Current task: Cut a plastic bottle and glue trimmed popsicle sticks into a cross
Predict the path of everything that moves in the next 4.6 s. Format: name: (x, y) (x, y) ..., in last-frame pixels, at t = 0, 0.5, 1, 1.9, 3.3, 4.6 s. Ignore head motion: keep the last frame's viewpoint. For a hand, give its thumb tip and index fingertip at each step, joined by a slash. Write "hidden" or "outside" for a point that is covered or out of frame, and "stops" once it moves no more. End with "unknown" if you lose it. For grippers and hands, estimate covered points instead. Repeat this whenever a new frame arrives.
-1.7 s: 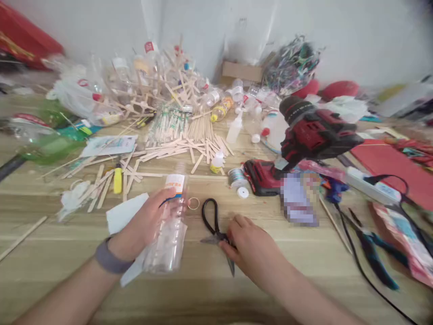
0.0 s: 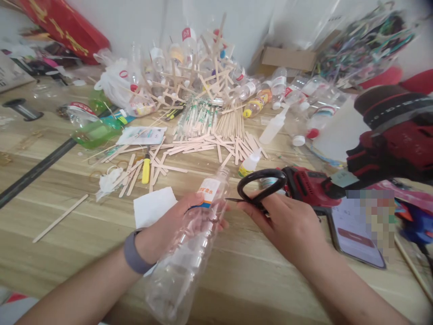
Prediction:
clear plastic bottle with orange and blue label: (191, 246) (197, 246) (199, 243) (198, 243) (198, 242) (199, 239)
black-handled scissors: (256, 200) (252, 205) (248, 207) (249, 206) (245, 209) (245, 209)
left hand: (207, 195)/(224, 208) (218, 198)/(219, 203) (216, 200)/(217, 198) (217, 201)/(220, 208) (218, 199)/(217, 199) (213, 202)/(210, 186)
right hand: (244, 200)/(245, 197) (236, 203)/(248, 207) (231, 202)/(245, 220) (236, 204)/(244, 208) (228, 206)/(245, 222) (228, 203)/(239, 223)

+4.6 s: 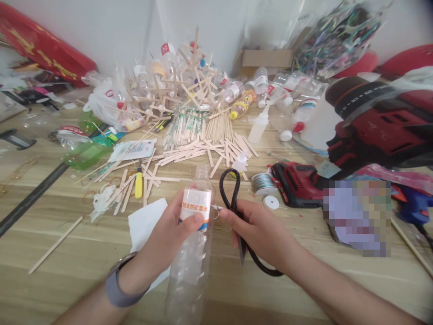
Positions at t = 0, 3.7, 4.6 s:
clear plastic bottle with orange and blue label: (192, 249) (193, 232) hidden
black-handled scissors: (235, 212) (236, 221) (237, 231)
left hand: (202, 210)/(200, 193) (197, 204)/(207, 209) unknown
right hand: (218, 209)/(231, 227) (222, 226)/(230, 229) (229, 221)/(233, 230)

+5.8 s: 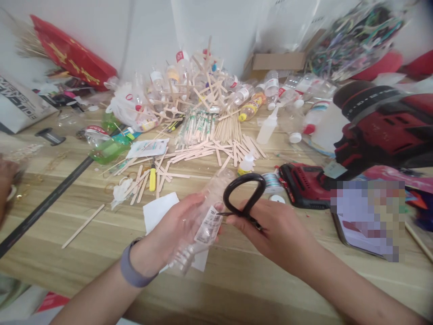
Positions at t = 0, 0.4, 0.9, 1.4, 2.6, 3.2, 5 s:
clear plastic bottle with orange and blue label: (206, 222) (205, 224) (205, 226) (203, 231) (206, 231) stops
black-handled scissors: (245, 213) (244, 214) (245, 217) (243, 220) (241, 223) (244, 223) (240, 224)
left hand: (205, 195)/(217, 205) (207, 197)/(220, 208) (211, 196)/(223, 214) (211, 201)/(219, 214) (215, 206)/(228, 210) (217, 205)/(225, 217) (216, 203)/(223, 204)
right hand: (229, 214)/(230, 218) (222, 218)/(227, 220) (221, 225)/(228, 220) (218, 226)/(221, 230) (218, 233)/(225, 240) (223, 236)/(231, 227) (220, 236)/(229, 221)

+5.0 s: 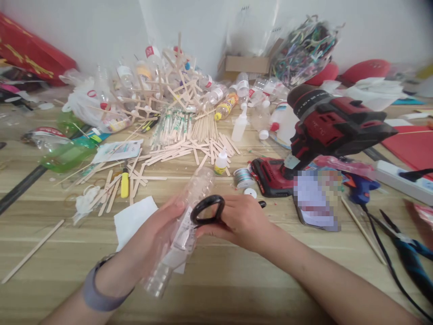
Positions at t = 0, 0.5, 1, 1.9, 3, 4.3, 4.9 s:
clear plastic bottle with orange and blue label: (183, 230) (180, 222) (182, 219) (179, 215) (180, 215) (181, 206) (177, 200)
left hand: (188, 203)/(197, 202) (185, 200)/(187, 182) (182, 199)/(192, 187) (183, 199)/(185, 174) (184, 200)/(191, 178) (179, 196)/(176, 169) (178, 199)/(164, 167)
right hand: (194, 235)/(206, 218) (190, 229)/(213, 230) (191, 229)/(207, 225) (189, 227)/(217, 234) (190, 229)/(209, 232) (190, 222)/(217, 235) (186, 222)/(213, 232)

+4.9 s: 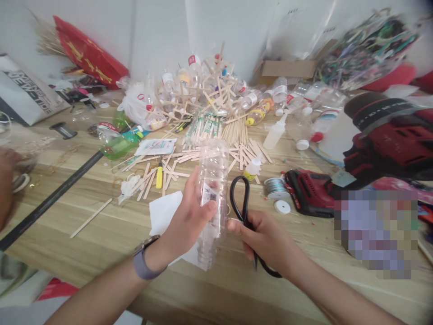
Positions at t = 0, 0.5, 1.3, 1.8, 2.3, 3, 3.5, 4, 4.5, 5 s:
clear plastic bottle with orange and blue label: (212, 199) (213, 198) (199, 192) (191, 227) (191, 233) (197, 251) (196, 247) (198, 248) (207, 247) (222, 251)
black-handled scissors: (244, 222) (244, 222) (266, 209) (251, 217) (252, 214) (259, 210) stops
left hand: (215, 198)/(200, 166) (218, 202)/(198, 166) (197, 178)/(217, 189) (211, 194)/(230, 207) (217, 204)/(238, 201) (212, 211)/(226, 194) (209, 207)/(222, 191) (211, 210)/(223, 192) (217, 216)/(221, 192) (227, 235)/(222, 200)
right hand: (220, 222)/(242, 237) (220, 220)/(242, 238) (246, 209)/(260, 214) (241, 223)/(256, 221) (241, 218)/(256, 217) (240, 213)/(257, 218) (240, 209)/(253, 213) (243, 212)/(255, 211) (237, 204)/(264, 224) (236, 201)/(261, 227)

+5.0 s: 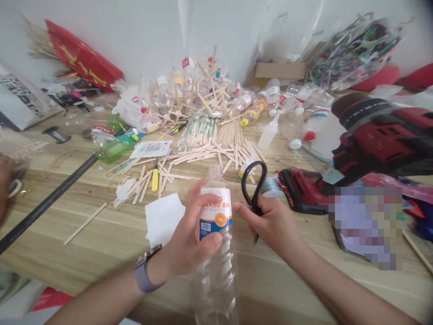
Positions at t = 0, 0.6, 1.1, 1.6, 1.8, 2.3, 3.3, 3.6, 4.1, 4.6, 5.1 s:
clear plastic bottle with orange and blue label: (216, 251) (194, 249) (195, 249) (198, 251) (199, 251) (206, 247) (201, 247) (206, 244) (201, 244) (205, 243) (210, 241)
left hand: (222, 235)/(216, 201) (196, 216)/(210, 192) (205, 217)/(216, 190) unknown
right hand: (231, 201)/(255, 226) (234, 210)/(238, 227) (241, 214)/(242, 204) (240, 210)/(254, 213) (238, 217)/(247, 210) (230, 208)/(256, 222) (231, 209)/(250, 224) (227, 211)/(252, 229) (227, 209)/(248, 226) (228, 209)/(252, 231) (227, 212)/(244, 227)

